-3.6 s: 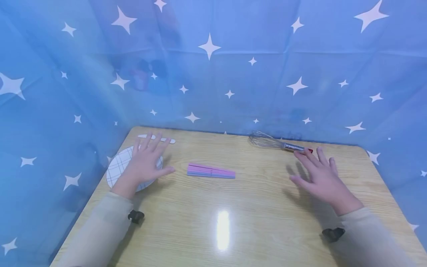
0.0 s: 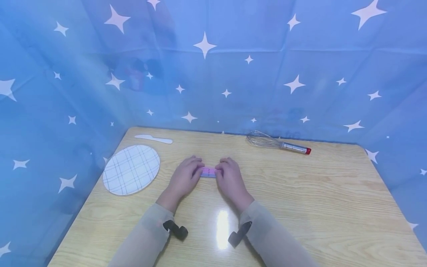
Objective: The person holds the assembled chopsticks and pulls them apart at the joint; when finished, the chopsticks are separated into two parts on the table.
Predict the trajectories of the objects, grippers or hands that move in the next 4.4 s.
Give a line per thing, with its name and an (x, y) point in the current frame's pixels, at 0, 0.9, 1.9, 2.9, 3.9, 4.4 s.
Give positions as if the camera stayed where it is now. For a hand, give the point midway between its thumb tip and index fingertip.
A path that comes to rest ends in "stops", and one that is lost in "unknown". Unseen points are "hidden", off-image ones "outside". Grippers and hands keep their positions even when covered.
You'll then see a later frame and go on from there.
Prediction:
pink chopstick thick half: (204, 168) (201, 165) (215, 166) (257, 168) (261, 170) (261, 170)
pink chopstick tip half: (215, 169) (218, 165) (231, 166) (274, 170) stops
left hand: (209, 167) (206, 165) (220, 167) (260, 168) (265, 169) (265, 169)
right hand: (221, 170) (222, 167) (237, 167) (279, 171) stops

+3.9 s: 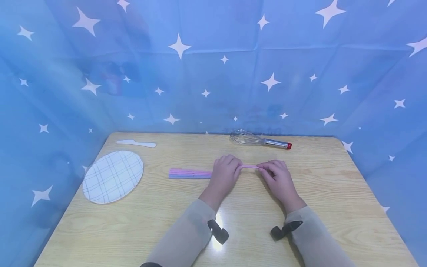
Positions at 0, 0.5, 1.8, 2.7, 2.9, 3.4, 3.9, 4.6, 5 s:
left hand: (248, 166) (248, 166) (246, 166) (245, 165) (245, 165) (246, 166) (243, 166) (217, 163) (200, 163)
right hand: (265, 168) (265, 168) (268, 167) (269, 166) (269, 166) (266, 163) (262, 162) (241, 163) (225, 164)

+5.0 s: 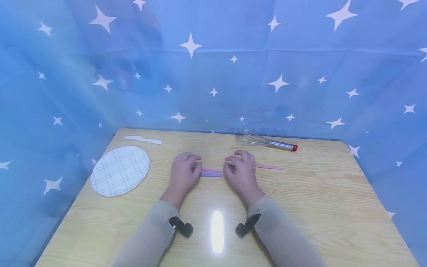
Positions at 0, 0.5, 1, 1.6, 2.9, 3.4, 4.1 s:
left hand: (206, 161) (194, 163) (193, 162) (194, 168) (192, 164) (195, 166) (203, 170)
right hand: (230, 163) (216, 167) (213, 169) (213, 169) (217, 165) (220, 165) (229, 169)

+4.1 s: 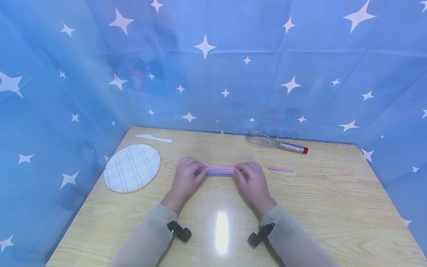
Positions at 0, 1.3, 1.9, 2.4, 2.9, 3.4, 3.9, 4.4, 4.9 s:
pink chopstick thick half: (209, 168) (250, 174) (255, 173) (254, 172) (254, 171) stops
pink chopstick tip half: (232, 168) (274, 177) (279, 176) (279, 176) (279, 176) (285, 171) (285, 172) stops
left hand: (213, 170) (253, 175) (258, 172) (257, 171) (257, 170) (253, 167) stops
right hand: (239, 169) (282, 179) (288, 178) (287, 178) (286, 176) (293, 174) stops

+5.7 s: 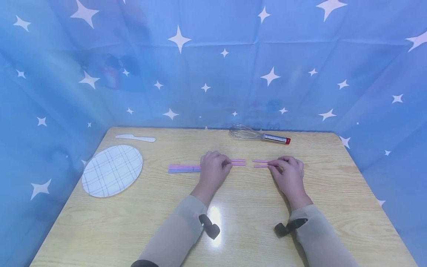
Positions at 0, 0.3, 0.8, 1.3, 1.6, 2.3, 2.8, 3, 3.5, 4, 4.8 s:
left hand: (237, 163) (237, 164) (238, 164) (235, 162) (233, 160) (215, 156) (193, 160) (192, 162) (194, 166) stops
right hand: (275, 166) (275, 166) (275, 165) (260, 163) (245, 164) (215, 160) (199, 164) (198, 165) (200, 166) stops

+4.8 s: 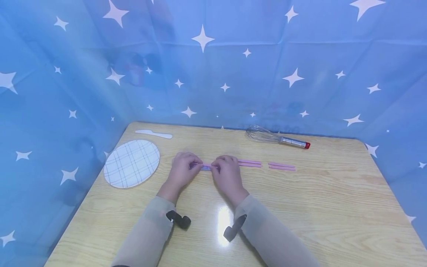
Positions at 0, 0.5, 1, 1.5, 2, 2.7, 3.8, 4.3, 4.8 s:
pink two-piece chopstick: (207, 165) (207, 164) (211, 162) (214, 165) (220, 168) (234, 170) (260, 176) stops
left hand: (208, 165) (209, 163) (212, 164) (215, 165) (221, 169) (237, 171) (259, 175) (263, 174) (263, 174)
right hand: (216, 166) (217, 164) (219, 163) (222, 165) (229, 169) (244, 171) (273, 180) stops

